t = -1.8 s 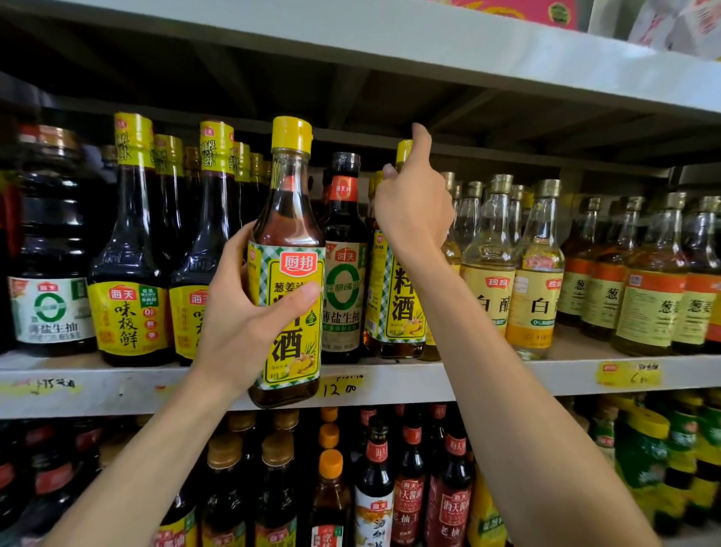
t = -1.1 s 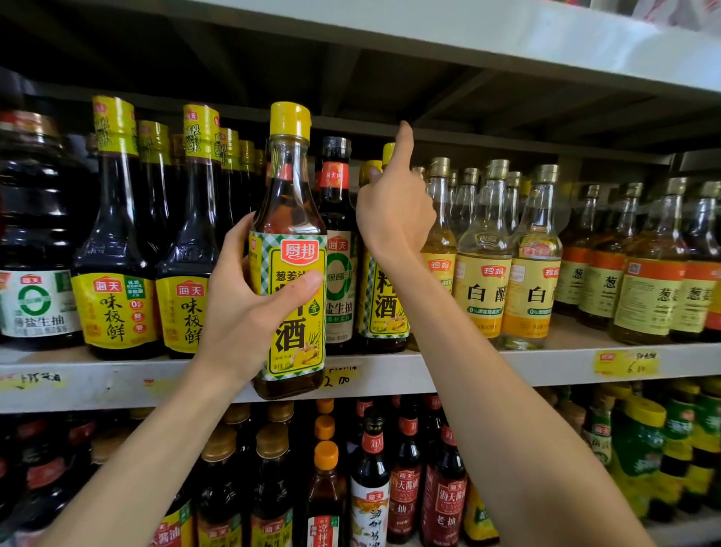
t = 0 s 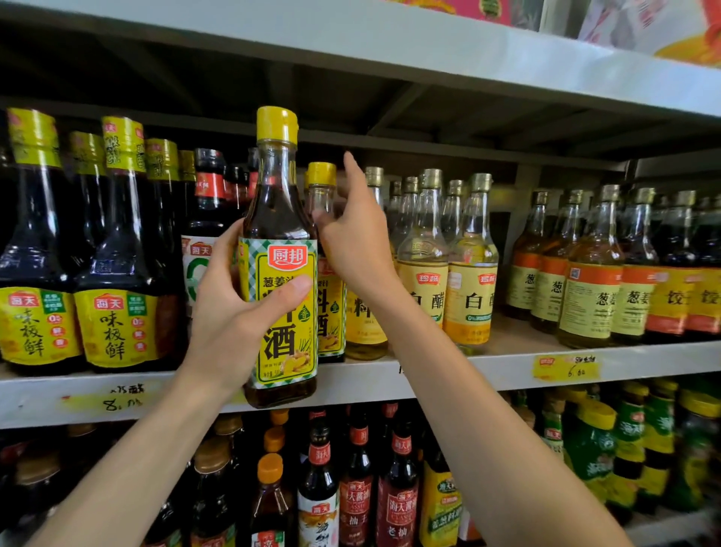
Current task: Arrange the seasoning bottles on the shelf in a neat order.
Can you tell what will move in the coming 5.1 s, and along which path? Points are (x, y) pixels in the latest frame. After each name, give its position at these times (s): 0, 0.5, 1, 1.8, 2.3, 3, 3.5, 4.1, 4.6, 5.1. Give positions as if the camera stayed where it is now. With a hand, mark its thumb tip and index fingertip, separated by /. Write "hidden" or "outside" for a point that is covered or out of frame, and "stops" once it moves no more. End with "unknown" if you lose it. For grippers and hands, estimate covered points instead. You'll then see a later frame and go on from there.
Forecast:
yellow-capped dark cooking wine bottle: (278, 271) (290, 273) (310, 266) (384, 244) (377, 243) (293, 264) (265, 274) (301, 271) (403, 263) (426, 257)
gold-capped pale cooking wine bottle: (367, 276) (368, 273) (457, 236) (533, 271) (530, 272) stops
gold-capped pale cooking wine bottle: hidden hidden (359, 260) (359, 260) (359, 260) (360, 259) (362, 256) (438, 164) (600, 247) (565, 266)
left hand: (307, 284)/(256, 218) (323, 284)/(268, 221) (334, 279)/(284, 217) (409, 253)/(349, 205) (402, 251)/(351, 210) (324, 278)/(279, 220) (292, 290)/(259, 226) (322, 286)/(282, 221) (434, 280)/(383, 220) (456, 265)/(395, 224)
right hand: (319, 210)/(350, 155) (349, 202)/(373, 185) (456, 124)/(484, 102) (526, 198)/(537, 188) (523, 206)/(564, 178) (347, 184)/(370, 173) (347, 180)/(364, 185) (476, 35)/(478, 48) (609, 135)/(610, 138) (567, 175)/(570, 183)

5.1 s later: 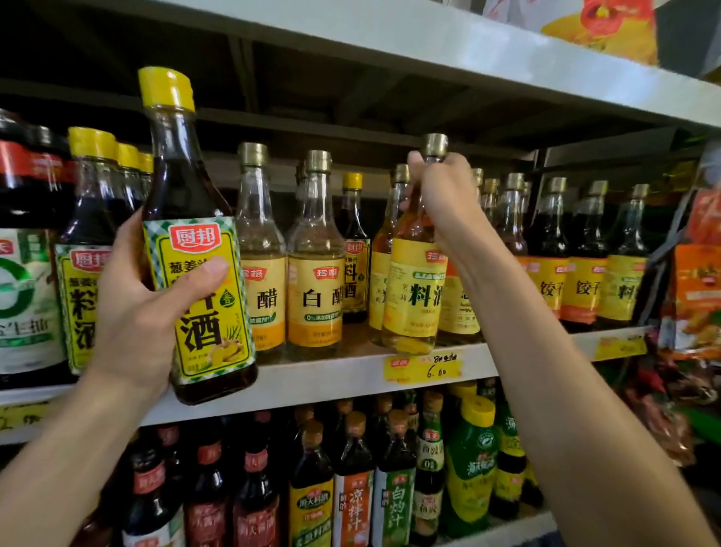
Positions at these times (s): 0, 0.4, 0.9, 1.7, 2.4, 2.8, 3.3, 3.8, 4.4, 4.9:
yellow-capped dark cooking wine bottle: (194, 248) (194, 245) (204, 248) (164, 225) (180, 259) (190, 264) stops
yellow-capped dark cooking wine bottle: (354, 250) (354, 250) (354, 250) (354, 250) (354, 250) (354, 250) (354, 250) (353, 250) (354, 231) (355, 175)
left hand: (216, 257)/(174, 206) (214, 249)/(175, 206) (229, 256)/(183, 206) (204, 250)/(160, 172) (189, 340)/(139, 237) (186, 340)/(158, 246) (198, 294)/(186, 261) (209, 297)/(201, 265) (214, 293)/(205, 265) (214, 294)/(207, 268)
right hand: (413, 154)/(417, 164) (404, 163)/(406, 174) (404, 181)/(428, 175) (104, 47)/(127, 81) (149, 172)/(164, 146) (158, 173)/(186, 143) (346, 148)/(332, 128) (335, 184)/(354, 180) (343, 178)/(363, 151) (341, 128)/(363, 109)

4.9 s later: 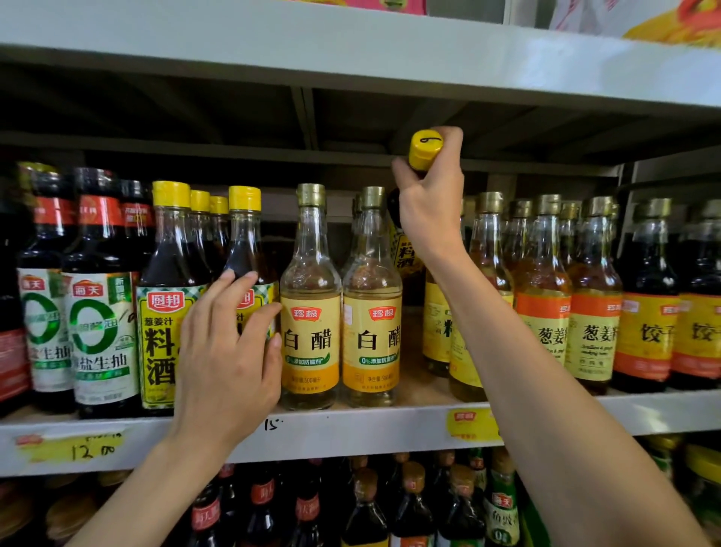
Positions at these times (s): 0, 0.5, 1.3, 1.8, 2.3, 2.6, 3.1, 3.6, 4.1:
yellow-capped dark cooking wine bottle: (412, 209) (430, 147) (608, 49) (486, 96) (246, 220) (244, 274) (248, 290) (252, 300) (243, 305)
left hand: (270, 333)/(265, 306) (402, 250)/(356, 158) (524, 140)/(493, 40) (414, 164)/(378, 72) (282, 292)/(253, 234) (265, 301)/(203, 191) (251, 310)/(206, 227) (261, 327)/(215, 248) (251, 331)/(221, 256)
right hand: (398, 162)/(421, 141) (421, 84)/(461, 60) outside outside (213, 37)/(266, 41) (203, 126)/(252, 119) (216, 165)/(260, 153) (223, 192)/(261, 172) (223, 211)/(259, 170)

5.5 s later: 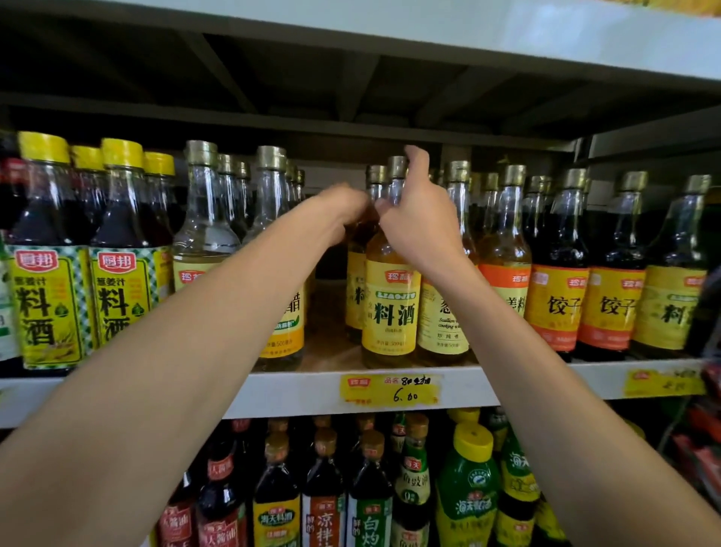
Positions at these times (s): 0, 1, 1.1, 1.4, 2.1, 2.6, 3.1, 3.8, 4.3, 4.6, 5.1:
gold-capped pale cooking wine bottle: (673, 273) (673, 273) (673, 273) (673, 273) (673, 273) (673, 273) (673, 273) (673, 273) (656, 275) (695, 276) (714, 280)
gold-capped pale cooking wine bottle: hidden hidden hidden hidden hidden hidden hidden (631, 262) (631, 262) (610, 258) (582, 264)
left hand: (373, 200)/(371, 209) (380, 207)/(373, 210) (372, 202)/(371, 206) (361, 209)/(359, 195) (363, 276)/(360, 232) (264, 326)/(270, 250) (269, 334)/(263, 255) (610, 330)/(607, 324) (675, 235)/(678, 225) outside/(709, 143) (670, 203)/(633, 188)
right hand: (377, 198)/(409, 142) (372, 195)/(401, 144) (370, 197)/(404, 142) (450, 179)/(456, 149) (433, 228)/(476, 189) (267, 243)/(295, 204) (252, 248)/(289, 212) outside (665, 209)/(687, 202) (716, 205)/outside outside

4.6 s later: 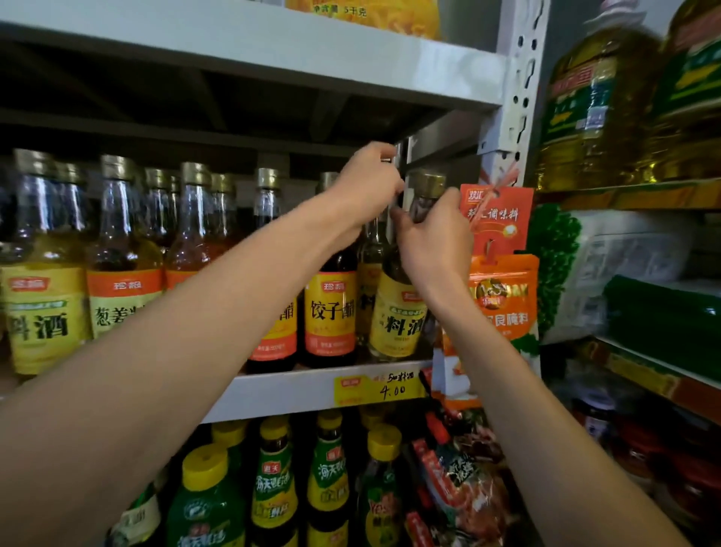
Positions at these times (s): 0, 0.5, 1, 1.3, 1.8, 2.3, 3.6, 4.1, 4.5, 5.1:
gold-capped pale cooking wine bottle: (406, 276) (412, 280) (428, 292) (469, 267) (382, 318) (37, 333) (6, 313) (11, 307) (7, 301) outside
gold-capped pale cooking wine bottle: (373, 262) (370, 269) (379, 274) (393, 242) (292, 246) outside (64, 252) (76, 261) (88, 267) (85, 272)
left hand: (399, 183)/(394, 144) (394, 204)/(375, 191) (419, 198)/(418, 206) (436, 150)/(433, 166) (318, 109)/(306, 118) outside (13, 167)/(24, 158) (38, 180)/(25, 171) (46, 177)/(39, 179) (43, 185)/(39, 186)
right hand: (398, 204)/(423, 200) (398, 213)/(433, 198) (431, 227)/(456, 216) (477, 193)/(513, 182) (351, 209)/(375, 191) outside outside outside outside outside

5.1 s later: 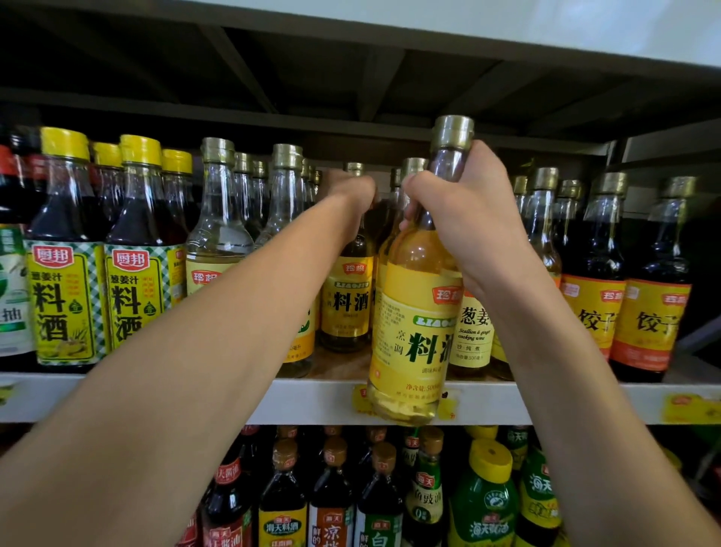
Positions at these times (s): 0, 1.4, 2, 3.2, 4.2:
gold-capped pale cooking wine bottle: (412, 283) (412, 283) (407, 277) (501, 269) (490, 273)
gold-capped pale cooking wine bottle: (422, 284) (345, 275) stops
left hand: (367, 188)/(371, 190) (347, 160)/(365, 121) (376, 188)/(369, 135) (405, 191)/(406, 179) (421, 186)/(418, 185)
right hand: (405, 179)/(423, 159) (330, 188)/(372, 156) (389, 183)/(425, 156) (514, 133)/(549, 104) (494, 144)/(525, 116)

